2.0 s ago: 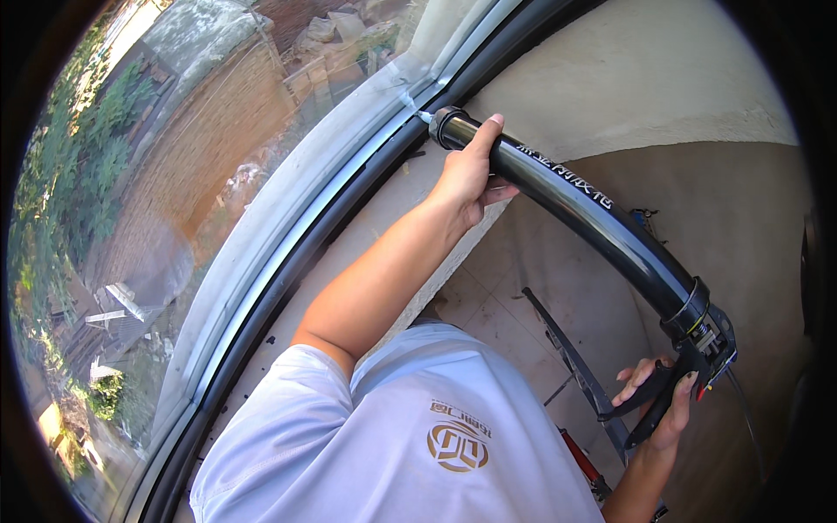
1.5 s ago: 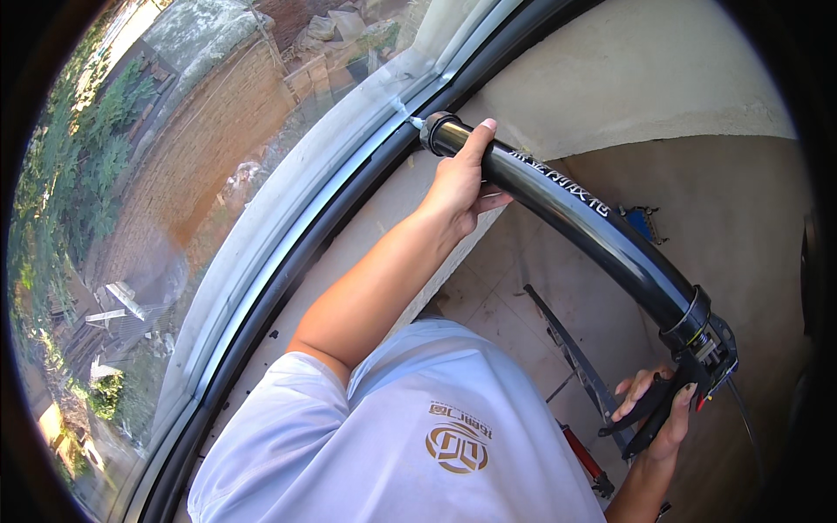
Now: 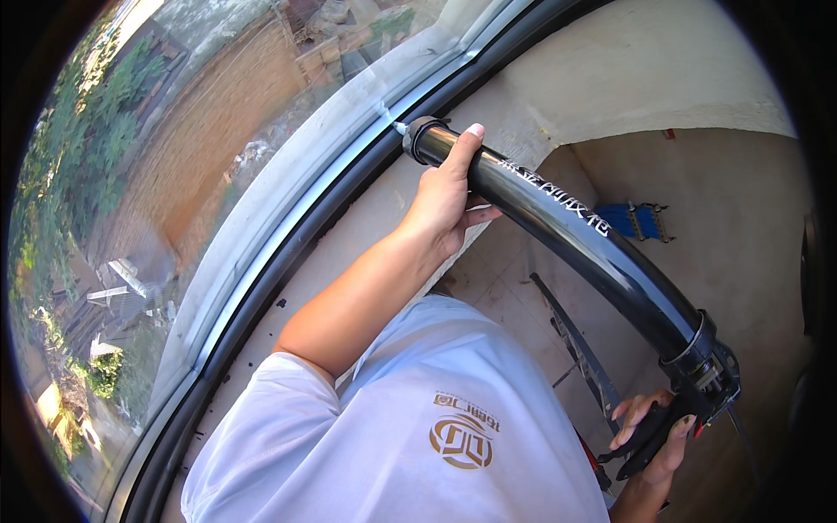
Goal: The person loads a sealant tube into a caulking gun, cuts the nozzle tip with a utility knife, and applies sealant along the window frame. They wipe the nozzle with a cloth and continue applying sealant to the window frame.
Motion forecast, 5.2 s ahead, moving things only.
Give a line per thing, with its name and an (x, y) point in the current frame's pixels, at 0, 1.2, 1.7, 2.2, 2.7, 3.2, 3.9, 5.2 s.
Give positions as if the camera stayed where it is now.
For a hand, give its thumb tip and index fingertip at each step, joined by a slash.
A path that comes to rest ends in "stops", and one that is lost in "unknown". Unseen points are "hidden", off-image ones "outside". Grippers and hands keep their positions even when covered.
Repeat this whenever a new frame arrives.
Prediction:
black caulking gun: (591, 246) (475, 396) (443, 479) (360, 505) outside outside outside (282, 498)
black utility knife: hidden hidden (288, 361) (288, 361) (288, 361) (279, 350) (291, 330) (294, 454)
left hand: (478, 129)/(492, 163) (349, 481)/(355, 416) outside outside outside outside outside (278, 488)/(276, 486)
right hand: (687, 419)/(646, 409) (582, 371)/(564, 342) (512, 383)/(468, 376) (403, 419)/(409, 413) (355, 383)/(350, 367) (288, 333)/(277, 314) (310, 315)/(304, 297) (309, 428)/(301, 418)

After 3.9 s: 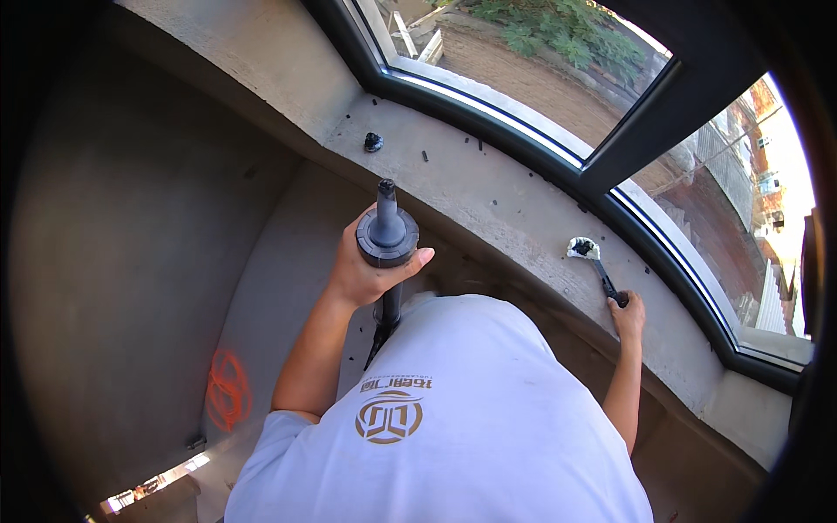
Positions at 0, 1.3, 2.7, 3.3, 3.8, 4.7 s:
black caulking gun: (387, 277) (372, 256) (446, 274) (447, 278) stops
black utility knife: (611, 289) (546, 308) (609, 274) stops
stained white cloth: (583, 248) (583, 248) (552, 220) (515, 188) stops
left hand: (430, 260)/(407, 240) (404, 256)/(394, 250) (483, 282)/(468, 267) (497, 277)/(483, 259) (499, 277)/(487, 259) (504, 280)/(494, 259)
right hand: (612, 302)/(623, 295) (542, 312)/(556, 304) (571, 235)/(558, 230) (532, 211)/(519, 198) (536, 213)/(516, 197) (529, 219)/(512, 203)

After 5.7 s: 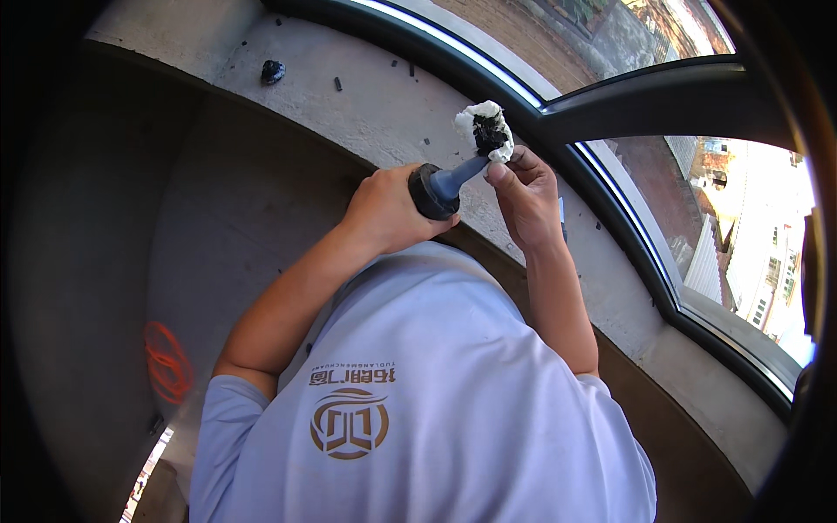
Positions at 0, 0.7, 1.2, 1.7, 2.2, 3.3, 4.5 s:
black caulking gun: (425, 196) (367, 237) (353, 237) (346, 252) (311, 248) (211, 207) (320, 179)
stained white cloth: (487, 132) (459, 118) (454, 119) (436, 138) (415, 118) (274, 64) (274, 64)
left hand: (454, 225)/(432, 194) (433, 234)/(417, 215) (420, 238)/(407, 224) (390, 253)/(395, 240) (354, 245)/(357, 235) (232, 196)/(242, 183) (363, 193)/(301, 149)
right hand: (491, 169)/(488, 154) (471, 152)/(452, 140) (472, 148)/(456, 144) (451, 170)/(430, 147) (420, 145)/(411, 125) (282, 48)/(276, 49) (283, 246)/(269, 212)

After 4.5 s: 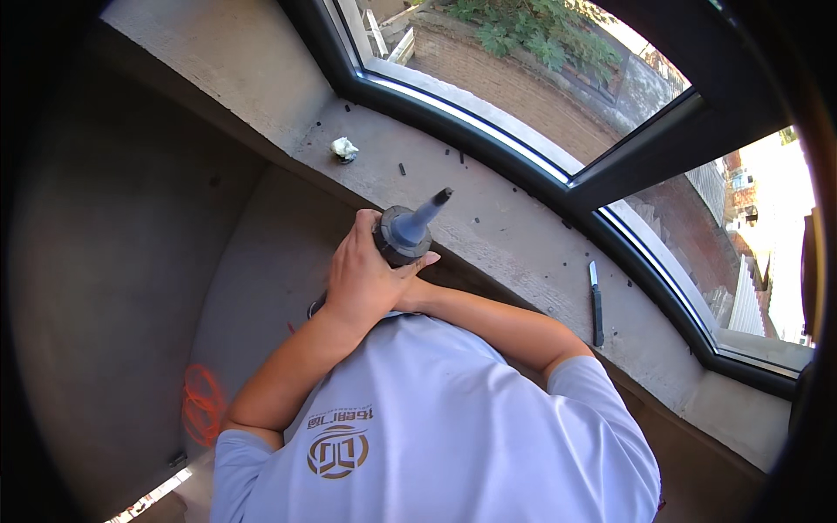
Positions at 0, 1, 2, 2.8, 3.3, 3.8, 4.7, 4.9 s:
black caulking gun: (392, 246) (319, 217) (276, 232) (273, 230) (275, 232) (270, 233) (270, 228) (263, 225)
left hand: (427, 258)/(380, 219) (315, 268)/(306, 241) (256, 280)/(265, 266) (258, 268)/(260, 245) (264, 270)/(261, 246) (262, 264)/(266, 239) (255, 266)/(254, 228) (247, 264)/(247, 225)
right hand: (357, 298)/(346, 270) (299, 204)/(307, 206) (299, 180)/(301, 196) (309, 169)/(309, 188) (312, 172)/(307, 189) (305, 177)/(306, 188) (307, 182)/(295, 187) (304, 180)/(290, 187)

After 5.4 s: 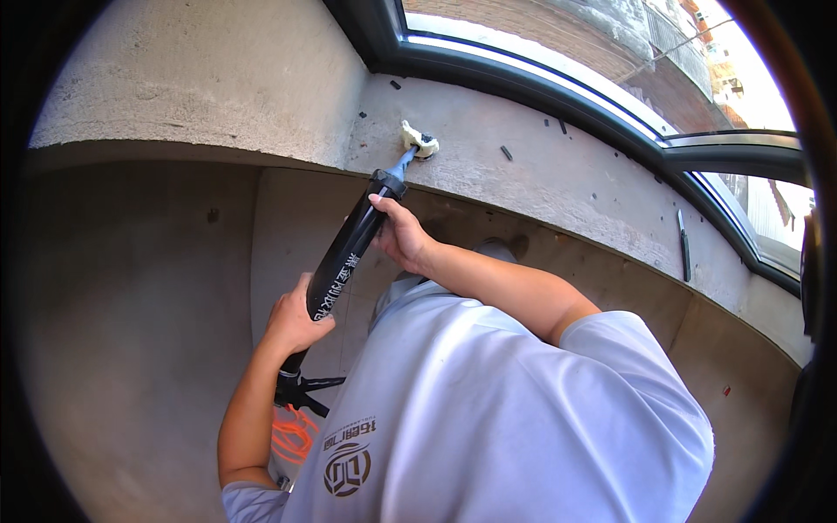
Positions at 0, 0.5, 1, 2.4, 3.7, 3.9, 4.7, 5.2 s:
black caulking gun: (335, 272) (328, 278) (325, 281) (377, 252) (518, 322) (522, 328) (533, 344) (568, 359)
black utility knife: (684, 247) (684, 247) (684, 247) (684, 247) (670, 232) (675, 235) (669, 289) (656, 308)
left hand: (329, 320)/(314, 280) (320, 321)/(334, 296) (309, 317)/(341, 306) (395, 298)/(354, 272) (536, 357)/(516, 310) (541, 360)/(524, 314) (551, 375)/(536, 337) (561, 376)/(555, 331)
right hand: (375, 194)/(359, 207) (362, 198)/(363, 215) (359, 197)/(364, 224) (347, 233)/(358, 221) (669, 250)/(677, 244) (676, 249)/(670, 243) (654, 313)/(641, 314) (610, 383)/(611, 315)

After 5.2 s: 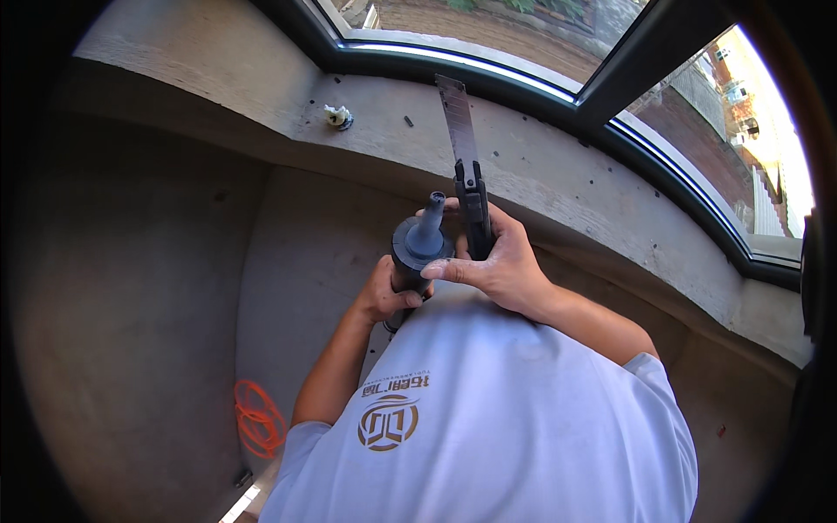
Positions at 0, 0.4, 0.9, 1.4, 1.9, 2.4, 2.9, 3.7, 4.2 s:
black caulking gun: (411, 269) (423, 270) (418, 271) (407, 284) (408, 281) (408, 283) (408, 284) (408, 287) (404, 292)
black utility knife: (468, 180) (480, 195) (455, 207) (476, 258) (471, 300) (475, 299) (475, 297) (471, 304) (468, 309)
left hand: (420, 302)/(431, 267) (423, 314)/(445, 244) (423, 288)/(430, 239) (400, 293)/(419, 264) (419, 311)/(425, 283) (418, 312)/(425, 286) (420, 313)/(425, 285) (418, 318)/(424, 291) (415, 323)/(423, 293)
right hand: (429, 276)/(436, 207) (433, 303)/(437, 201) (439, 299)/(434, 214) (505, 288)/(500, 248) (512, 321)/(510, 269) (513, 321)/(513, 271) (514, 319)/(517, 269) unknown

